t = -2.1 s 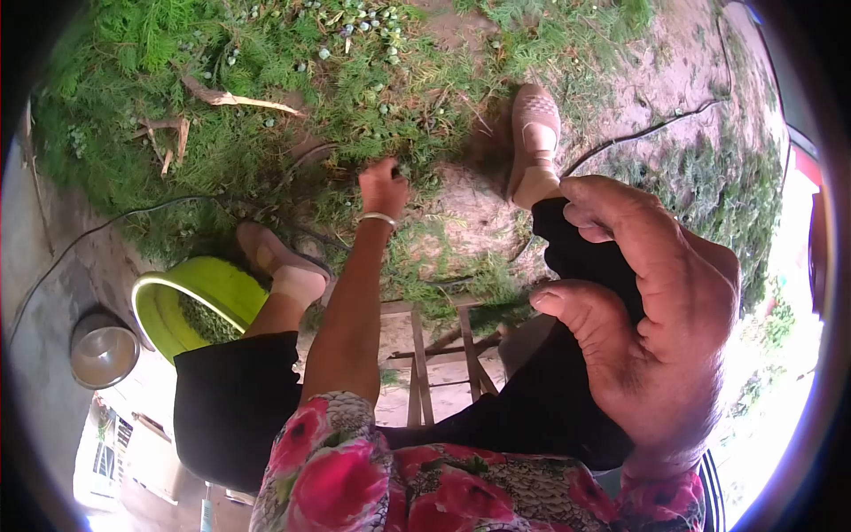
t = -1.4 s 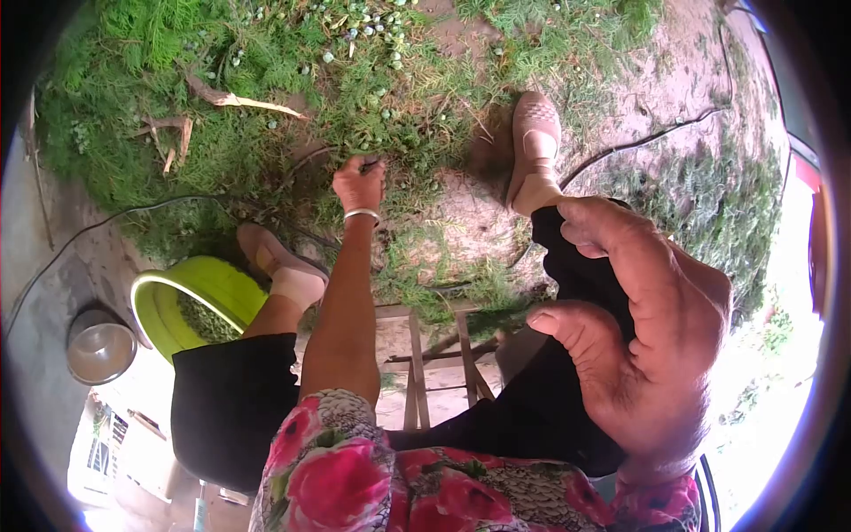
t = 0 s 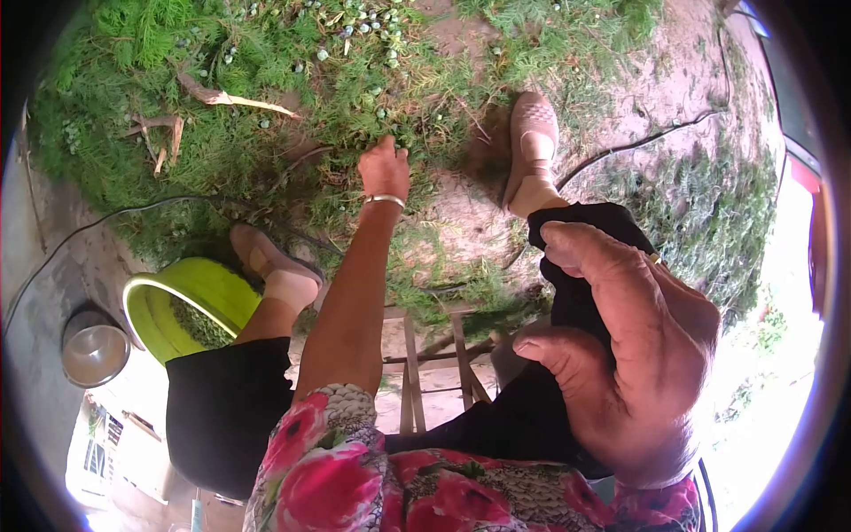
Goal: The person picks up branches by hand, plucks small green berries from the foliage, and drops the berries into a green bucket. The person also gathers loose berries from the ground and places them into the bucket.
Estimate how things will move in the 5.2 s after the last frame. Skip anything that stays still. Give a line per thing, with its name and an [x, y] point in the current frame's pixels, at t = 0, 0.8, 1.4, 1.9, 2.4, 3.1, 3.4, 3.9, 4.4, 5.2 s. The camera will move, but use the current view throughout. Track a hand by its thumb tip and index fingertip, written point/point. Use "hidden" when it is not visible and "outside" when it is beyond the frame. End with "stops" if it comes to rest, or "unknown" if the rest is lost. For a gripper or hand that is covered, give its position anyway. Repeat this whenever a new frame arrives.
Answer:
handful of green berries with foliage bits: hidden hidden hidden hidden [390, 212] [332, 205] [285, 200] [127, 477] outside [57, 356]
left hand: [402, 151]/[392, 139] [414, 142]/[399, 144] [422, 157]/[415, 152] [430, 187]/[426, 188] [404, 214]/[402, 215] [329, 193]/[317, 198] [279, 166]/[275, 154] [112, 491]/[103, 472] unknown
right hand: [492, 324]/[558, 219] [507, 347]/[572, 237] [507, 349]/[575, 235] [496, 343]/[560, 232] [495, 356]/[553, 250] [509, 344]/[539, 249] [456, 360]/[506, 279] [154, 503]/[128, 450] unknown

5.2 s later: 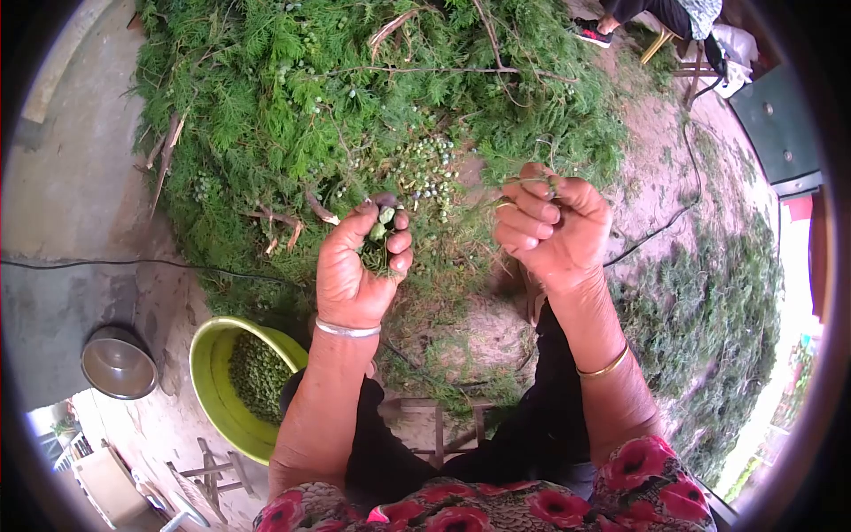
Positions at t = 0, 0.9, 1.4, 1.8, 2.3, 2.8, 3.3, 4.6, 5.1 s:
handful of green berries with foliage bits: [379, 239] [408, 270] [428, 288] [436, 280] [439, 278] [431, 277] [439, 267] [402, 244] [416, 241]
left hand: [369, 210]/[383, 204] [357, 195]/[437, 240] [397, 208]/[463, 255] [393, 208]/[459, 248] [433, 235]/[453, 249] [424, 226]/[456, 253] [398, 210]/[446, 237] [383, 214]/[406, 208] [396, 220]/[417, 216]
right hand: [561, 180]/[552, 192] [480, 342]/[470, 297] [445, 271]/[449, 250] [452, 253]/[463, 263] [459, 231]/[463, 234] [471, 220]/[473, 226] [444, 268]/[444, 249] [427, 285]/[421, 239] [435, 251]/[436, 244]

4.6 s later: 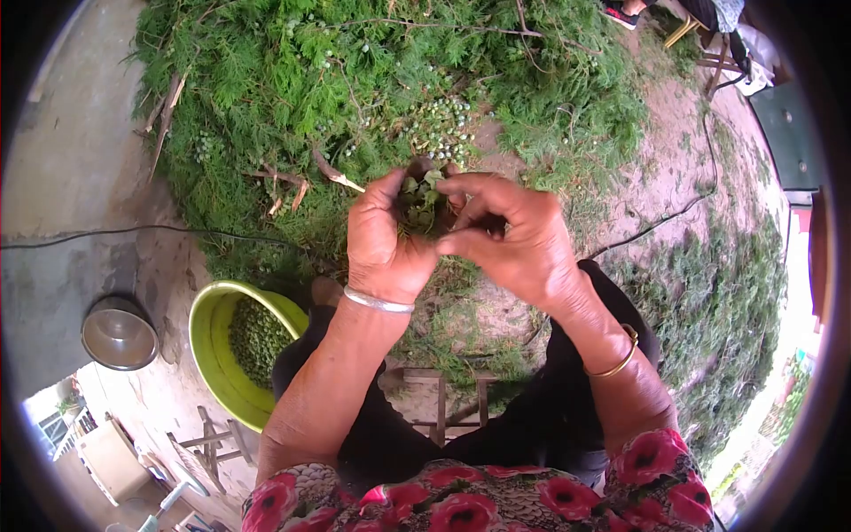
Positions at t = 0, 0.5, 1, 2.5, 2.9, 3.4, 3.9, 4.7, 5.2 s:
handful of green berries with foliage bits: [420, 202] [436, 199] [469, 195] [447, 200] [448, 204] [440, 227] [198, 341] hidden hidden
left hand: [399, 168]/[426, 162] [414, 174]/[438, 172] [461, 204]/[462, 189] [425, 175]/[448, 171] [429, 181]/[454, 174] [443, 188]/[457, 195] [186, 326]/[187, 315] [438, 270]/[441, 256] [459, 321]/[463, 310]
right hand: [449, 248]/[444, 196] [458, 211]/[460, 204] [485, 187]/[487, 196] [488, 201]/[489, 176] [500, 186]/[498, 183] [498, 216]/[495, 206] [492, 245]/[506, 230] [540, 251]/[547, 235] [539, 256]/[546, 228]

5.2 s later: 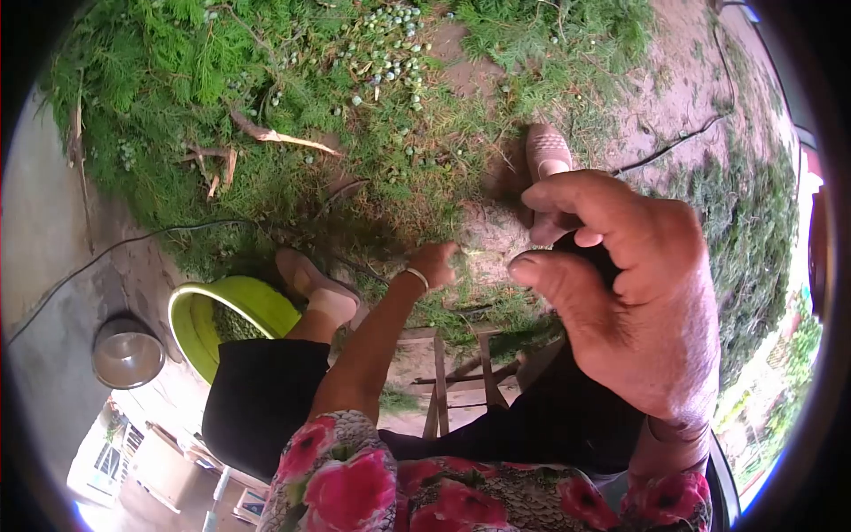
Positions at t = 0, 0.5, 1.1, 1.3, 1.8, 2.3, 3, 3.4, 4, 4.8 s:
small green cypress sprig: hidden hidden hidden hidden [348, 191] [195, 346] [255, 300] [244, 310] [252, 257] [210, 314]
left hand: [449, 267]/[452, 253] [380, 203]/[373, 172] [391, 184]/[385, 163] [399, 193]/[396, 173] [350, 189]/[342, 178] [162, 348]/[168, 282] [269, 290]/[304, 257] [233, 280]/[261, 242] [199, 210]/[232, 164] [196, 267]/[214, 258]
right hand: [529, 272]/[543, 212] [525, 272]/[532, 209] [516, 278]/[527, 209] [488, 268]/[511, 194] [486, 266]/[493, 219] [222, 303]/[186, 255] [284, 263]/[286, 238] [311, 154]/[303, 148] [340, 208]/[311, 172] [280, 239]/[283, 218]

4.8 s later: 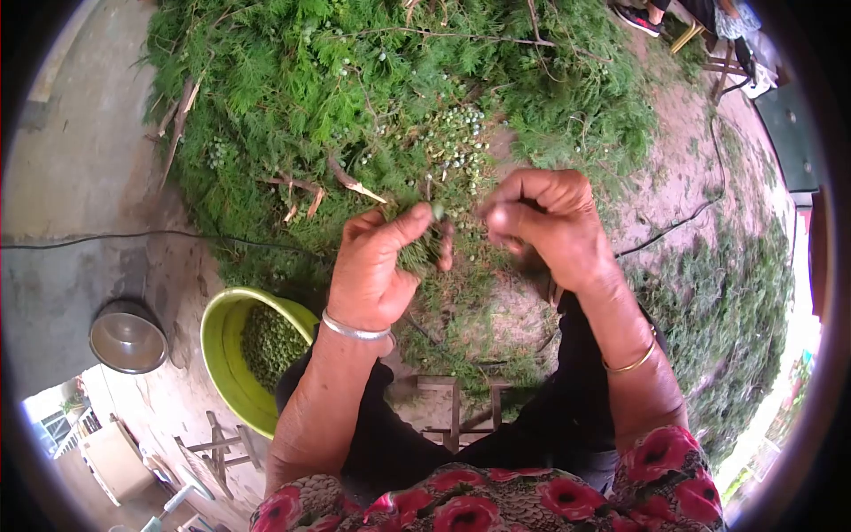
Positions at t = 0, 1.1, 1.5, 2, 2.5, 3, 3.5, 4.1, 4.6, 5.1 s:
small green cypress sprig: [420, 243] [443, 227] [426, 217] [438, 224] [432, 228] [428, 207] [441, 217] [453, 270] hidden hidden
handful of green berries: hidden hidden [489, 201] [488, 209] [487, 217] [486, 225] [514, 210] [547, 193] [587, 221] [577, 230]
left hand: [431, 215]/[439, 215] [417, 196]/[450, 185] [395, 183]/[439, 166] [462, 229]/[466, 215] [411, 189]/[443, 178] [393, 179]/[437, 163] [408, 185]/[447, 171] [468, 295]/[471, 262] [395, 302]/[396, 297] [386, 261]/[381, 257]
right hand: [492, 208]/[488, 204] [480, 224]/[481, 201] [506, 192]/[490, 199] [484, 235]/[465, 216] [503, 211]/[490, 201] [484, 230]/[486, 215] [491, 210]/[497, 199] [559, 174]/[540, 180] [588, 186]/[575, 204] [577, 196]/[568, 221]

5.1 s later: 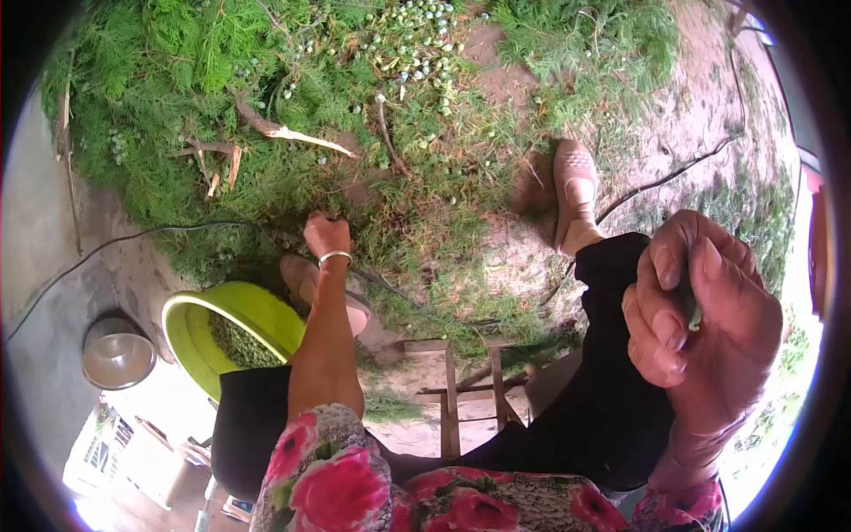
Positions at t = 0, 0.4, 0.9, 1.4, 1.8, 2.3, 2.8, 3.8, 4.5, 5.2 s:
handful of green berries: [689, 306] [686, 297] [708, 315] [665, 277] [728, 276] [731, 283] [721, 302] [718, 303] stops
few loose green berries: hidden hidden [374, 202] [627, 237] hidden hidden hidden hidden hidden hidden
left hand: [341, 218]/[333, 213] [387, 167]/[379, 162] [365, 199]/[374, 191] [617, 276]/[617, 151] [460, 160]/[466, 159] [454, 197]/[453, 176] [436, 258]/[440, 238] [449, 182]/[439, 178] [439, 179]/[431, 174] [436, 161]/[427, 162]
right hand: [701, 215]/[670, 267] [716, 233]/[680, 279] [729, 241]/[696, 287] [696, 215]/[670, 226] [750, 218]/[732, 232] [743, 218]/[731, 242] [726, 237]/[718, 269] [724, 218]/[710, 262] [738, 241]/[714, 284] [734, 247]/[707, 284]

